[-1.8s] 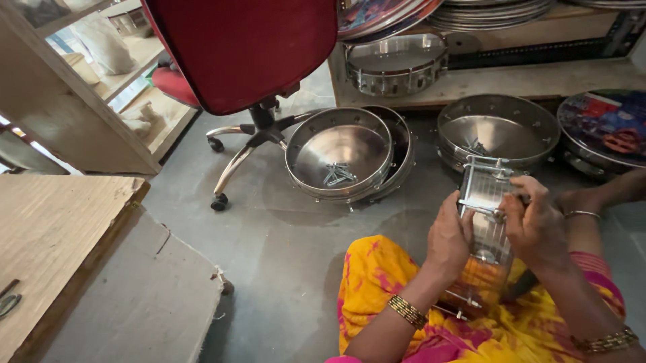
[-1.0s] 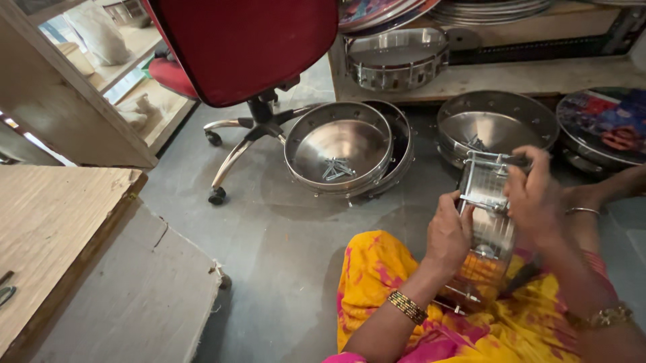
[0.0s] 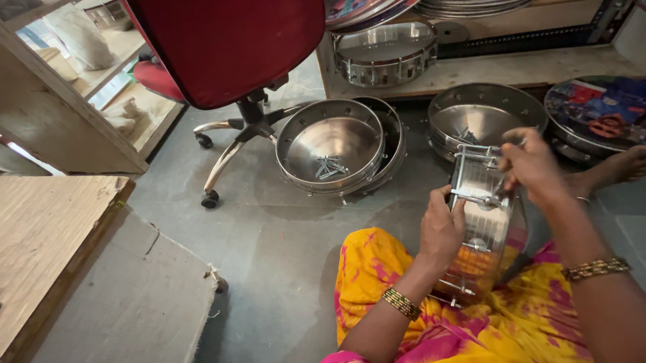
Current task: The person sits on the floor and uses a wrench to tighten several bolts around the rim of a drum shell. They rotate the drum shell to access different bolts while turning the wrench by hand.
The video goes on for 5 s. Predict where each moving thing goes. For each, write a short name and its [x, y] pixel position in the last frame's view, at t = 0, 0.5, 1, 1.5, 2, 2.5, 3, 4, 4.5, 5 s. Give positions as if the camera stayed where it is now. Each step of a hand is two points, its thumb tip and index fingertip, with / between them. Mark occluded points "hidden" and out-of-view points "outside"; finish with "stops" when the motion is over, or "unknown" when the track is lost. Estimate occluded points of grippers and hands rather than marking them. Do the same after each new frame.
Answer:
metal ring wrench: [504, 176] [516, 183] [530, 191] [548, 201] [533, 191] [521, 183] [511, 176] [515, 178] [529, 176] [537, 173]
right hand: [504, 147]/[506, 137] [485, 213]/[489, 199] [491, 202]/[497, 188] [550, 191]/[560, 176] [493, 210]/[499, 197] [480, 200]/[485, 182] [507, 156]/[511, 147] [513, 160]/[518, 151] [531, 155]/[537, 146] [541, 155]/[547, 144]

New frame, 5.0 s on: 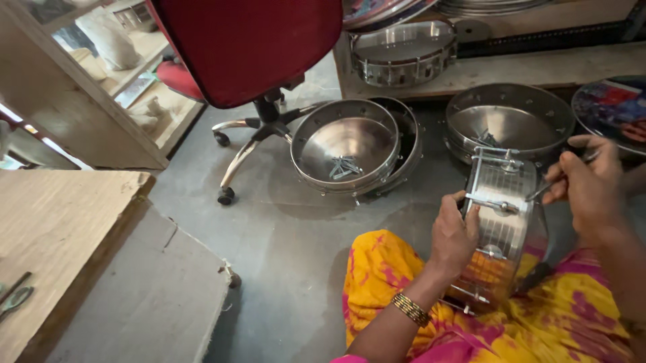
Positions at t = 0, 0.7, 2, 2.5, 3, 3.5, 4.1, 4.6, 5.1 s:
steel drum shell with rim and bolts: [501, 226] [504, 223] [499, 225] [498, 236] [502, 224] [506, 212] stops
metal ring wrench: [560, 177] hidden hidden [552, 226] [547, 216] [554, 227] [579, 222] [532, 273] [530, 254]
left hand: [475, 208]/[461, 196] [478, 209]/[464, 196] [475, 213]/[460, 201] [477, 219]/[465, 206] [481, 220]/[469, 206] [479, 225]/[470, 205] [477, 228]/[469, 206] [482, 229]/[472, 208] [480, 233]/[471, 211]
right hand: [565, 158]/[572, 147] [543, 232]/[534, 201] [535, 241]/[532, 245] [536, 247]/[528, 218] [538, 216]/[547, 198] [538, 227]/[548, 213] [554, 220]/[559, 205] [523, 299]/[518, 268] [510, 272]/[520, 261]

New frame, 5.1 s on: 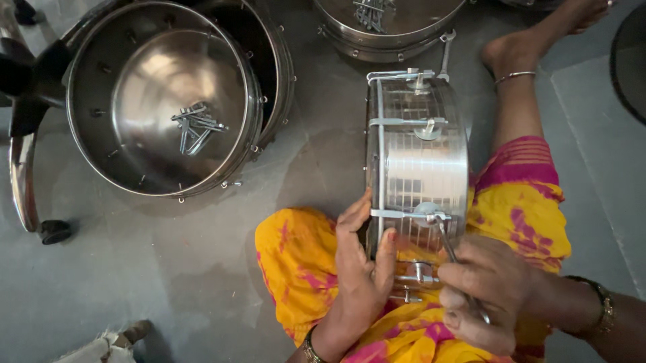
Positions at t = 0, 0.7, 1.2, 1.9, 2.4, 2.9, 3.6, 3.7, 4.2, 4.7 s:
steel drum shell with rim and bolts: [420, 182] [416, 190] [418, 182] [411, 183] [417, 198] [419, 187] [417, 188] [420, 193] [416, 204] [428, 211]
metal ring wrench: [460, 267] [483, 183] [461, 258] [455, 167] [487, 165] [457, 253] [467, 174] [472, 173] [521, 197] [501, 208]
left hand: [388, 228]/[368, 203] [386, 223]/[367, 196] [387, 223]/[368, 199] [384, 228]/[365, 203] [386, 227]/[370, 196] [387, 227]/[368, 194] [387, 224]/[369, 193] [383, 214]/[362, 180] [384, 163]/[357, 115] [402, 214]/[373, 160]
right hand: [439, 294]/[452, 308] [495, 173]/[506, 144] [441, 279]/[452, 297] [458, 152]/[453, 132] [486, 151]/[487, 118] [437, 272]/[452, 293] [471, 161]/[476, 133] [475, 157]/[478, 132] [540, 186]/[554, 153] [486, 222]/[518, 209]

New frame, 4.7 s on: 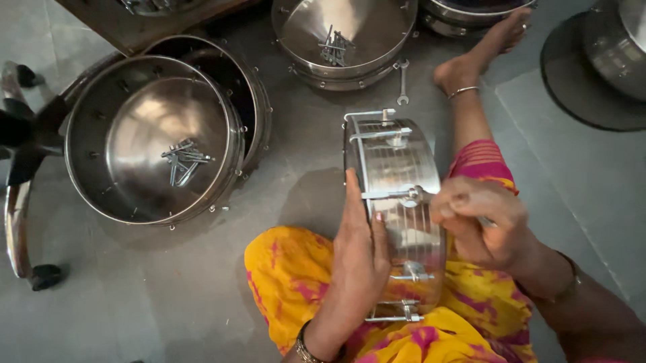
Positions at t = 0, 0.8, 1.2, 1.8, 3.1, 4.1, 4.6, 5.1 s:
metal ring wrench: [454, 202] [430, 161] [473, 196] [423, 155] [483, 153] [478, 164] [448, 167] [462, 211]
right hand: [445, 216]/[466, 200] [421, 136]/[412, 120] [470, 196]/[482, 177] [414, 123]/[404, 107] [484, 148]/[498, 120] [473, 159]/[484, 135] [444, 154]/[440, 142] [466, 215]/[468, 203]

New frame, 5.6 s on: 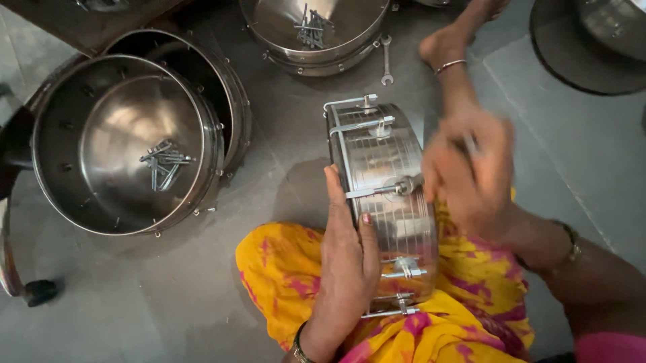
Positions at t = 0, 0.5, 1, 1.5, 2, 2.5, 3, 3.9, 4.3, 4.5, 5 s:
steel drum shell with rim and bolts: [386, 204] [384, 202] [387, 202] [384, 203] [387, 202] [385, 207] [386, 203] [392, 214] [376, 203] [351, 208] [361, 215]
metal ring wrench: [439, 166] [442, 192] [427, 153] [429, 195] [425, 150] [427, 194] [436, 166] [469, 104] [427, 155] hidden hidden
left hand: [363, 215]/[328, 169] [363, 216]/[328, 168] [365, 215]/[333, 169] [362, 214]/[330, 170] [367, 215]/[335, 170] [364, 215]/[335, 170] [361, 214]/[331, 169] [371, 208]/[334, 163] [345, 194]/[321, 160] [335, 198]/[314, 164] [344, 213]/[321, 177]
right hand: [435, 163]/[439, 144] [452, 202]/[448, 190] [428, 134]/[423, 113] [435, 210]/[432, 207] [419, 117]/[414, 104] [431, 201]/[434, 201] [434, 148]/[438, 129] [488, 60]/[475, 56] [420, 132]/[413, 133] [396, 164]/[396, 171] [393, 166]/[387, 170]

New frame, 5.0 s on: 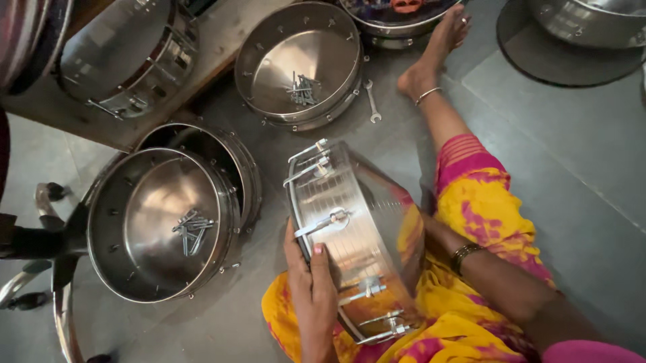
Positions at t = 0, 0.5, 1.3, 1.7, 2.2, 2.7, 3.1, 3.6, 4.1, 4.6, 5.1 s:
steel drum shell with rim and bolts: [356, 240] [353, 208] [361, 219] [342, 224] [345, 224] [346, 225] [349, 220] [347, 216] [346, 221] stops
metal ring wrench: hidden hidden hidden [434, 130] [403, 223] [397, 272] [379, 201] [403, 266] [371, 205] [394, 266] [369, 199]
left hand: [316, 244]/[296, 215] [349, 281]/[324, 255] [328, 239]/[305, 204] [329, 241]/[307, 210] [347, 247]/[340, 242] [347, 255]/[322, 238] [348, 263]/[320, 258] [344, 263]/[318, 259] [342, 262]/[318, 257] [343, 267]/[314, 244] [337, 270]/[311, 244]
right hand: [391, 186]/[387, 190] [390, 157]/[380, 158] [383, 154]/[387, 156] [421, 129]/[422, 127] [411, 218]/[415, 181] [392, 284]/[386, 277] [376, 177]/[374, 163] [414, 293]/[389, 273] [365, 190]/[358, 167] [393, 283]/[389, 276] [361, 183]/[350, 164]

